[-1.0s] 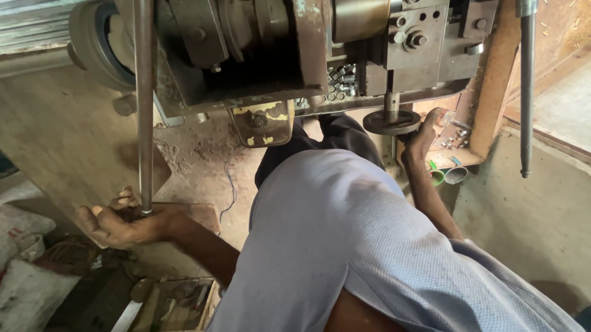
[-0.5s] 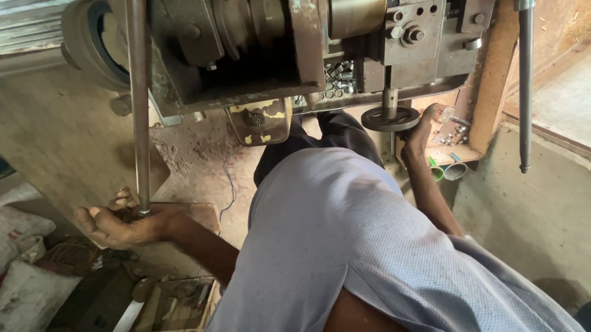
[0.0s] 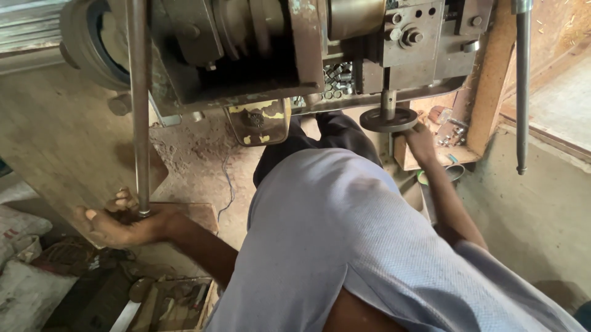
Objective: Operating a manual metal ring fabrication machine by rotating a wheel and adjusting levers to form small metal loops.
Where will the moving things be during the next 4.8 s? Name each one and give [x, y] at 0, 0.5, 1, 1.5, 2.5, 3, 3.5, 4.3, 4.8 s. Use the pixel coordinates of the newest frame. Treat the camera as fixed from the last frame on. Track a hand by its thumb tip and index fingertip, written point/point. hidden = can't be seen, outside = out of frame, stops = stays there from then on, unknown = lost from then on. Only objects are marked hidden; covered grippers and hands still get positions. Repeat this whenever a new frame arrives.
left hand: [116, 202]/[94, 212] [123, 200]/[98, 213] [113, 204]/[88, 212] [113, 199]/[102, 204] [119, 204]/[96, 210] [128, 199]/[100, 211] [106, 210]/[101, 202] [105, 211]/[100, 202] [111, 208]/[90, 207]
right hand: [397, 129]/[392, 128] [379, 128]/[372, 121] [367, 134]/[371, 126] [435, 109]/[404, 116] [404, 135]/[396, 130] [370, 127]/[367, 122] [372, 133]/[370, 129] [438, 107]/[402, 112] [364, 129]/[362, 124]

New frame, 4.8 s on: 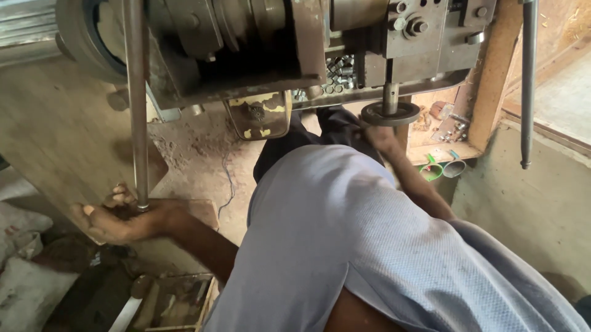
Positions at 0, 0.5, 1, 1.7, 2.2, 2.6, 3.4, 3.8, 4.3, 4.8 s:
left hand: [107, 207]/[86, 206] [135, 200]/[105, 217] [111, 198]/[90, 208] [122, 194]/[91, 211] [108, 195]/[107, 203] [102, 211]/[82, 207] [105, 203]/[91, 201] [104, 209]/[90, 205] [108, 200]/[91, 207] [101, 211]/[84, 206]
right hand: [364, 124]/[362, 119] [379, 120]/[373, 115] [400, 121]/[393, 121] [440, 104]/[410, 116] [438, 103]/[408, 117] [394, 120]/[389, 119] [399, 134]/[391, 135] [410, 115]/[394, 118] [438, 105]/[406, 112] [389, 117]/[383, 122]

